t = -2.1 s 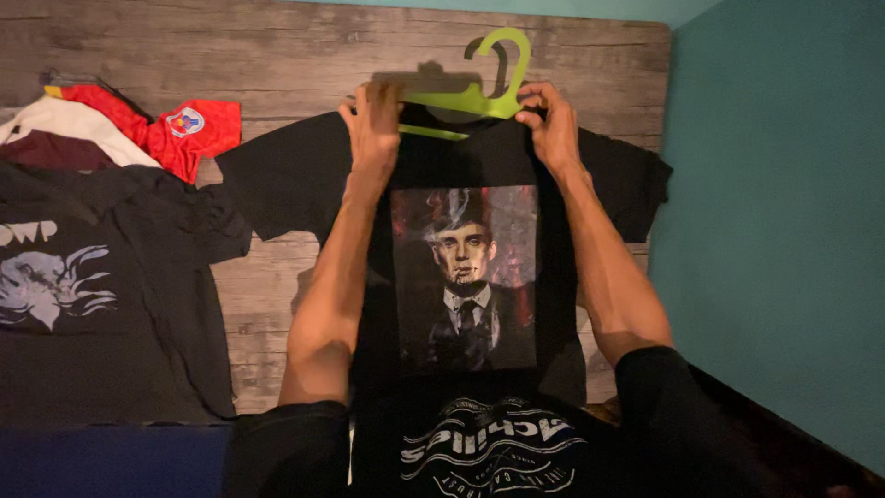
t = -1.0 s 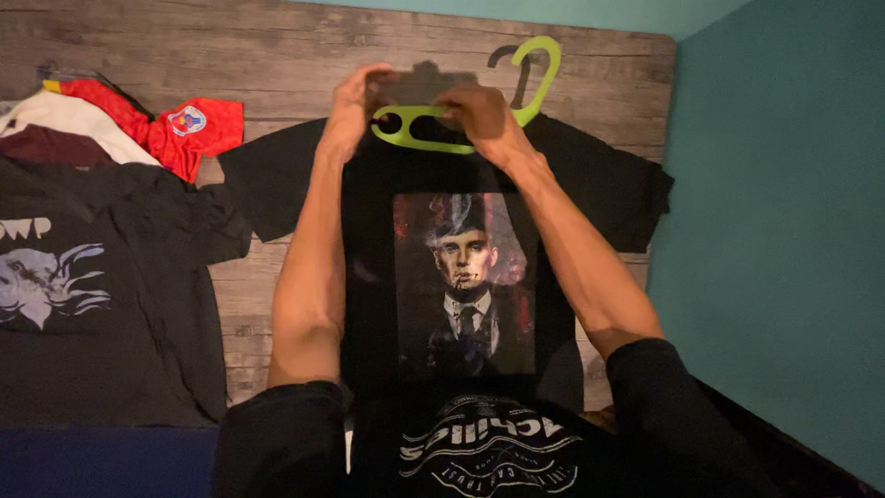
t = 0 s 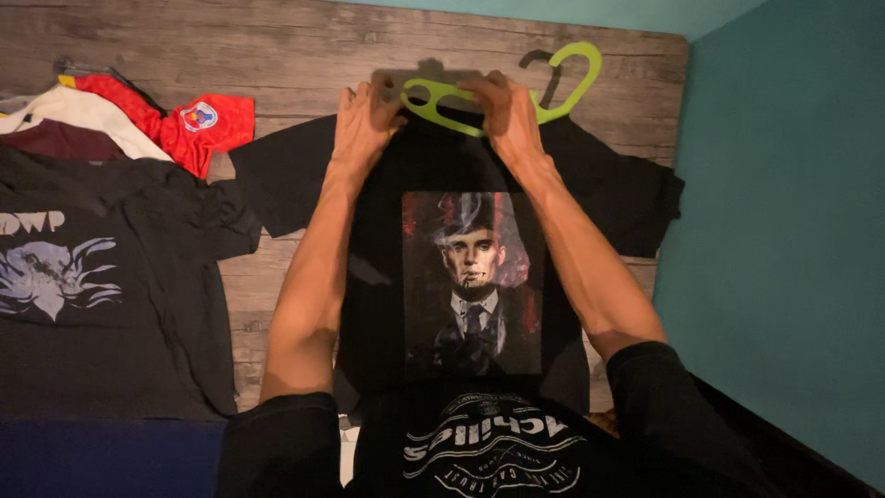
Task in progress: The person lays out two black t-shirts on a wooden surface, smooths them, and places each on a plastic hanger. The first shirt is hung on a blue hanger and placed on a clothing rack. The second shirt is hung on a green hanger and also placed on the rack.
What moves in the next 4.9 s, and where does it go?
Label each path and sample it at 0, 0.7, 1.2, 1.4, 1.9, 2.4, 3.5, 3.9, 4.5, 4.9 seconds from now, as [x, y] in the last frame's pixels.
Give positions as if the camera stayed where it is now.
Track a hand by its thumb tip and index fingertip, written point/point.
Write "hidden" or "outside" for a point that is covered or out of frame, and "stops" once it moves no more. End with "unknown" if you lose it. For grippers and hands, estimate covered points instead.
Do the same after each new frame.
green plastic hanger: [539, 113] [525, 113] [507, 113] [479, 110] [488, 115] [495, 107] [494, 103] [505, 113] [535, 144] [543, 204]
black Peaky Blinders t-shirt: [469, 267] [470, 265] [473, 264] [472, 263] [473, 266] [474, 265] [475, 270] [477, 286] [479, 316] [483, 362]
left hand: [404, 123]/[407, 103] [407, 107]/[417, 90] [419, 116]/[416, 100] [412, 118]/[414, 105] [419, 118]/[419, 107] [426, 101]/[421, 96] [425, 101]/[422, 96] [388, 113]/[382, 108] [304, 154]/[296, 141] [425, 212]/[417, 189]
right hand: [485, 96]/[464, 82] [482, 132]/[454, 110] [442, 105]/[434, 91] [488, 84]/[491, 66] [510, 97]/[504, 94] [520, 89]/[512, 84] [517, 101]/[520, 101] [530, 112]/[532, 108] [569, 146]/[573, 138] [583, 200]/[589, 192]

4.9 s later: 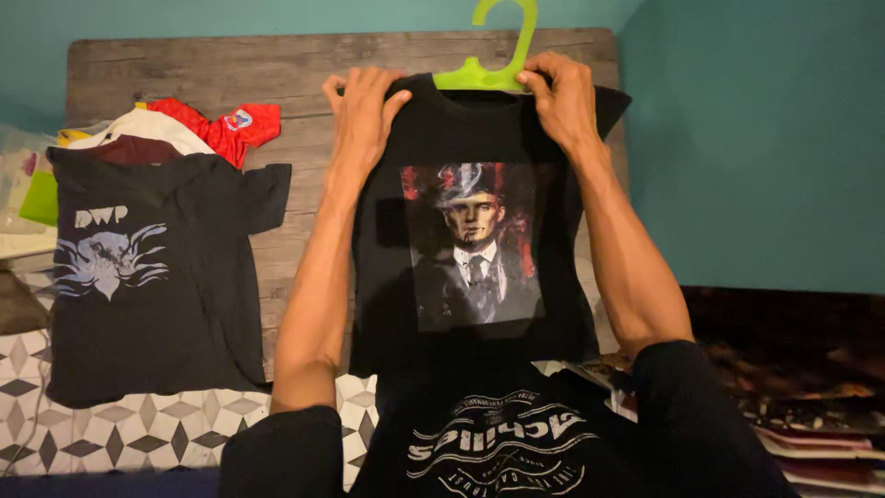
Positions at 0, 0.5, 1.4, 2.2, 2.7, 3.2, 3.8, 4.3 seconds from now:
green plastic hanger: [494, 79] [503, 118] [559, 265] [470, 447] outside outside outside outside
black Peaky Blinders t-shirt: [473, 235] [487, 271] [501, 386] outside outside outside outside outside
left hand: [408, 95]/[401, 78] [417, 123]/[414, 117] [566, 381]/[544, 351] outside outside outside outside outside
right hand: [524, 74]/[527, 70] [534, 115]/[539, 111] [571, 283]/[547, 271] [504, 458]/[495, 442] outside unknown

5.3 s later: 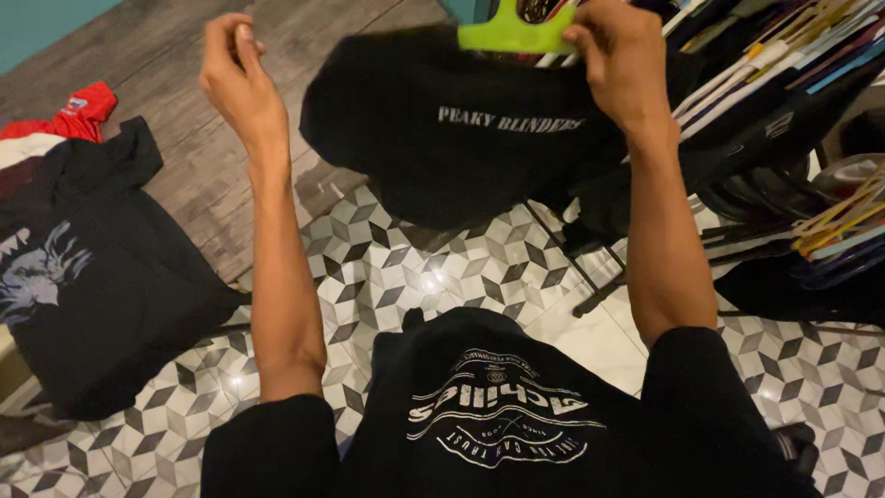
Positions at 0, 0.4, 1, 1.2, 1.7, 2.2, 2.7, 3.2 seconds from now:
green plastic hanger: [514, 33] [483, 89] [541, 165] [587, 187] [692, 227] [794, 206] outside outside
black Peaky Blinders t-shirt: [463, 131] [467, 162] [495, 218] [530, 244] [607, 273] [664, 275] [716, 272] [764, 241]
left hand: [266, 29]/[271, 22] [435, 95]/[431, 74] [498, 148]/[497, 139] [546, 171]/[544, 162] [652, 246]/[662, 225] [748, 237]/[753, 216] [844, 214]/[848, 193] outside
right hand: [573, 30]/[575, 26] [532, 86]/[541, 83] [589, 188]/[592, 177] [638, 209]/[638, 196] [748, 220]/[747, 208] [835, 180]/[840, 168] outside outside

